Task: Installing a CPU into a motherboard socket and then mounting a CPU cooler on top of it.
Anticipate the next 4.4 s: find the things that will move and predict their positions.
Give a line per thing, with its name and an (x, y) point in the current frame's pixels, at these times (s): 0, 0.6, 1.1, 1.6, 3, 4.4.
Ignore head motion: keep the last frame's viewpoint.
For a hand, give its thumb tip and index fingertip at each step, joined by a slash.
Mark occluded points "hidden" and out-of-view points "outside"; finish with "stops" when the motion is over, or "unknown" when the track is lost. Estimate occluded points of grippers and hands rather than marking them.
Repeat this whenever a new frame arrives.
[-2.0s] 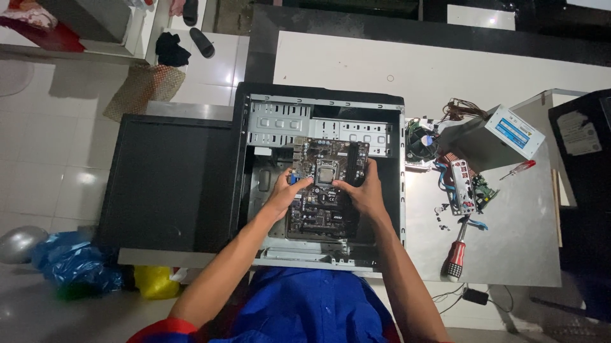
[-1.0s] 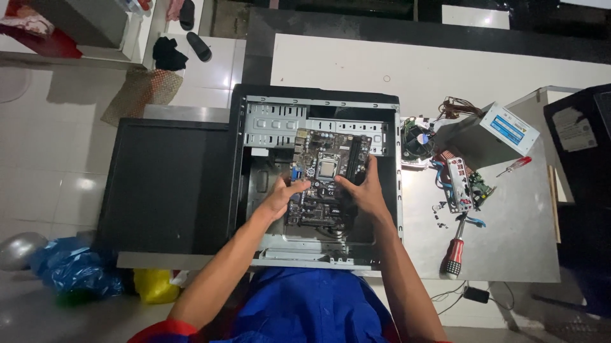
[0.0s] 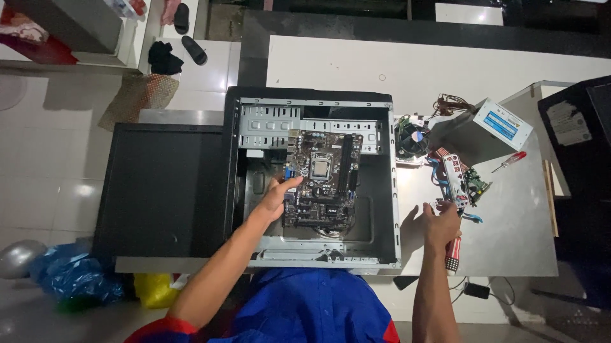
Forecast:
left hand: (298, 186)/(289, 178) (299, 188)/(293, 179) (304, 178)/(288, 174) (302, 180)/(286, 178) (289, 172)/(286, 169) (287, 173)/(295, 174)
right hand: (426, 204)/(442, 203) (431, 210)/(446, 205) (430, 208)/(441, 205) (431, 206)/(435, 202) (351, 171)/(349, 162) (365, 166)/(369, 163)

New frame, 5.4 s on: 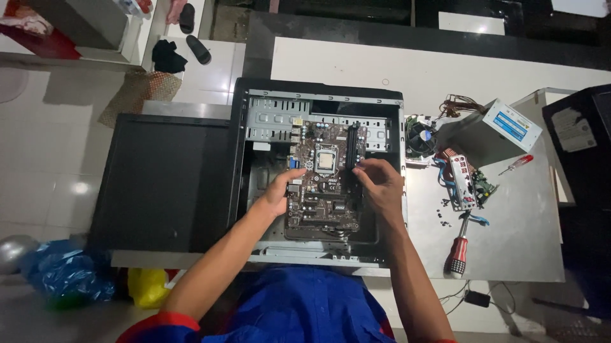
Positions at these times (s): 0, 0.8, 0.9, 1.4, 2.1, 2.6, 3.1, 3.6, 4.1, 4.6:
brown motherboard: (325, 176) (323, 170) (323, 170) (324, 161) (324, 163) (325, 164) (323, 164) (322, 164) (326, 165) (328, 167)
silver coin cell battery: (356, 167) (341, 170) (340, 171) (330, 175) (327, 176) (326, 177) (326, 175) (323, 178) stops
left hand: (300, 172)/(299, 170) (297, 170)/(299, 169) (298, 169)/(298, 169) (312, 169)/(309, 163) (319, 170)/(309, 159) (322, 171)/(307, 154) (319, 175)/(313, 160) (310, 175)/(309, 165) (317, 177)/(309, 170) (311, 177)/(310, 171)
right hand: (354, 170)/(360, 161) (345, 170)/(344, 157) (344, 172)/(342, 161) (328, 182)/(333, 168) (324, 181)/(337, 167) (322, 181)/(335, 171) (323, 181)/(329, 177) (324, 181)/(326, 179) (322, 180)/(379, 138) (324, 182)/(370, 148)

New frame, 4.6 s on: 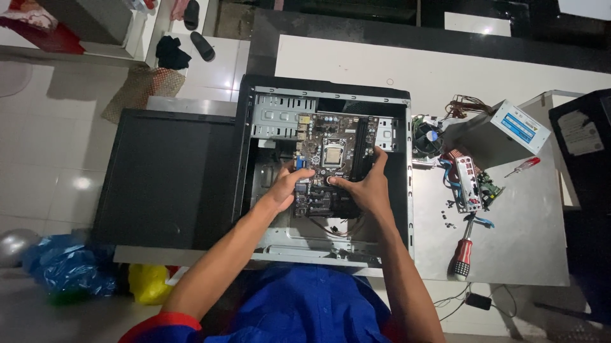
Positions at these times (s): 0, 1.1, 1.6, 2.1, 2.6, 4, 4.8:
black CPU cooler fan: (428, 137) (428, 137) (428, 137) (428, 137) (428, 137) (431, 138) (439, 131)
left hand: (315, 174)/(315, 168) (315, 171)/(310, 161) (308, 175)/(303, 168) (312, 175)/(310, 164) (315, 171)/(311, 158) (307, 158)/(302, 165) (311, 156)/(308, 163)
right hand: (329, 180)/(376, 146) (335, 178)/(377, 143) (336, 180)/(377, 143) (335, 180)/(379, 145) (333, 178)/(377, 144) (429, 131)/(453, 120) (420, 135)/(448, 120)

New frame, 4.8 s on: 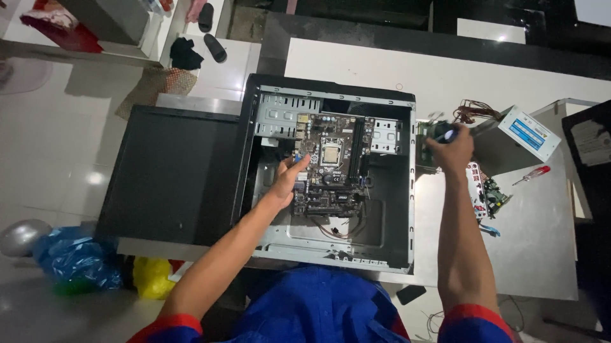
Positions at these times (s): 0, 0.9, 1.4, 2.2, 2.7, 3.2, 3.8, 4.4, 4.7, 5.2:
brown motherboard: (331, 165) (331, 163) (331, 164) (336, 165) (332, 170) (327, 179) stops
black CPU cooler fan: (445, 135) (371, 152) (368, 158) (360, 158) (384, 156) (345, 167) (337, 171) (340, 168) stops
left hand: (313, 156)/(310, 163) (312, 154)/(311, 160) (313, 153)/(312, 155) (318, 161)/(321, 158) (310, 161)/(301, 163) (318, 158)/(311, 163) (325, 161)/(313, 160) (319, 167)/(315, 168) (320, 168)/(315, 171) (332, 175)/(317, 168)
right hand: (425, 140)/(454, 125) (347, 168)/(389, 129) (344, 167)/(386, 133) (336, 170)/(380, 136) (401, 158)/(396, 134) (335, 192)/(358, 139) (328, 199)/(343, 144) (333, 195)/(347, 143) stops

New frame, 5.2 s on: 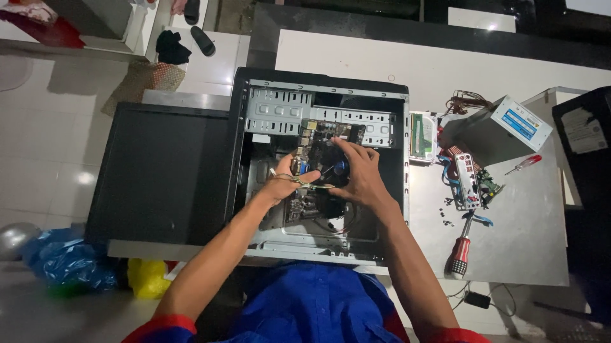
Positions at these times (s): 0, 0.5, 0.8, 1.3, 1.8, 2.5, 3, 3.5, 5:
left hand: (325, 172)/(309, 164) (317, 168)/(307, 172) (316, 166)/(304, 172) (316, 165)/(307, 169) (310, 175)/(301, 157) (318, 170)/(305, 144) (319, 178)/(302, 149) (315, 161)/(304, 144) (313, 171)/(304, 166)
right hand: (326, 191)/(337, 138) (322, 189)/(340, 135) (325, 185)/(345, 132) (324, 191)/(339, 140) (319, 192)/(337, 142) (348, 161)/(353, 141) (350, 163)/(353, 140) (351, 153)/(372, 125) (319, 173)/(352, 135)

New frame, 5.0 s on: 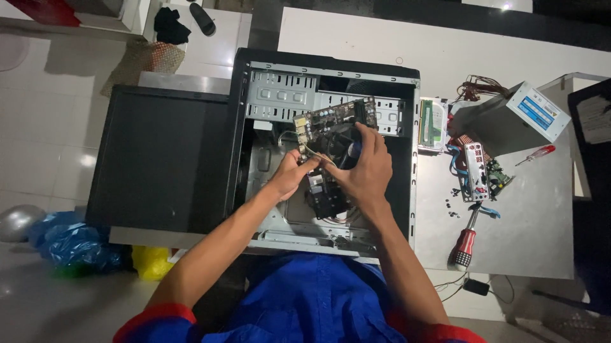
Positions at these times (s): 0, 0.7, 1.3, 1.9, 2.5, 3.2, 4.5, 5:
brown motherboard: (336, 155) (337, 152) (337, 151) stops
left hand: (315, 160)/(306, 154) (332, 163)/(326, 163) (338, 166)/(326, 169) (343, 171)/(327, 168) (335, 174)/(325, 169) (339, 172)/(329, 167) (336, 182)/(325, 172) (335, 174)/(320, 173)
right hand: (322, 162)/(358, 123) (320, 163)/(370, 124) (318, 167)/(372, 125) (322, 165)/(373, 125) (320, 166)/(374, 128) (320, 169)/(369, 128) (322, 167)/(373, 127) (325, 159)/(367, 128)

